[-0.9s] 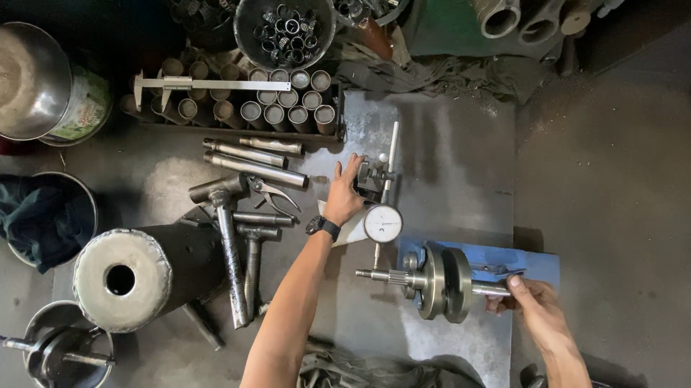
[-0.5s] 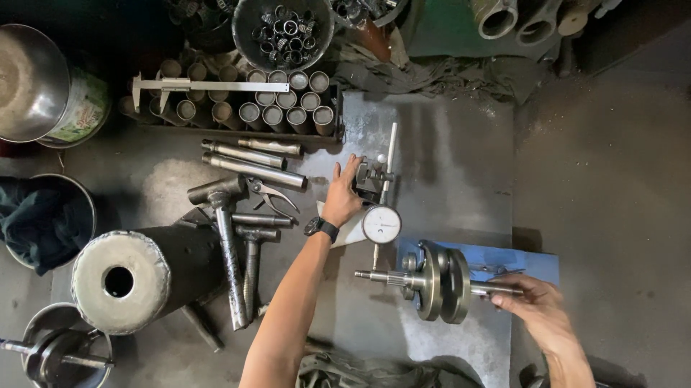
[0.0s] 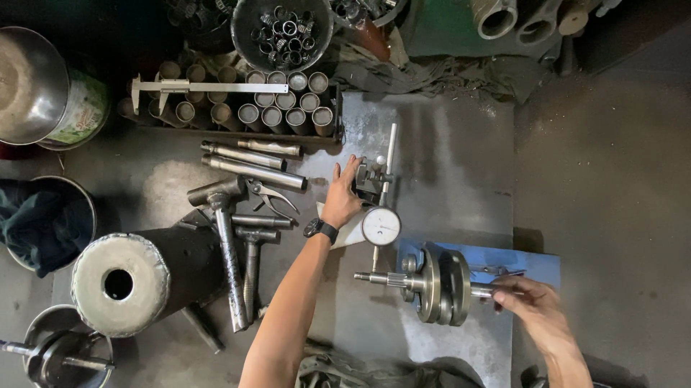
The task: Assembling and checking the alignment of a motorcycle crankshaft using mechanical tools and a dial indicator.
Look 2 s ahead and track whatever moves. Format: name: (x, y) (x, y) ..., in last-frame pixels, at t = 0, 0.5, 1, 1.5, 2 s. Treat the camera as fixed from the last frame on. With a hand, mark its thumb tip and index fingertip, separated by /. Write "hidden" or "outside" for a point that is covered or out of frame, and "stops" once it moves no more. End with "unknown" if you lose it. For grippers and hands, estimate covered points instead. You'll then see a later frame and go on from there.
left hand: (364, 194)/(362, 158) (367, 197)/(362, 159) (381, 276)/(370, 244) (416, 310)/(400, 262) (416, 309)/(399, 261)
right hand: (498, 296)/(494, 289) (509, 284)/(494, 295) (495, 298)/(493, 285) (504, 285)/(491, 287) (493, 299)/(493, 284)

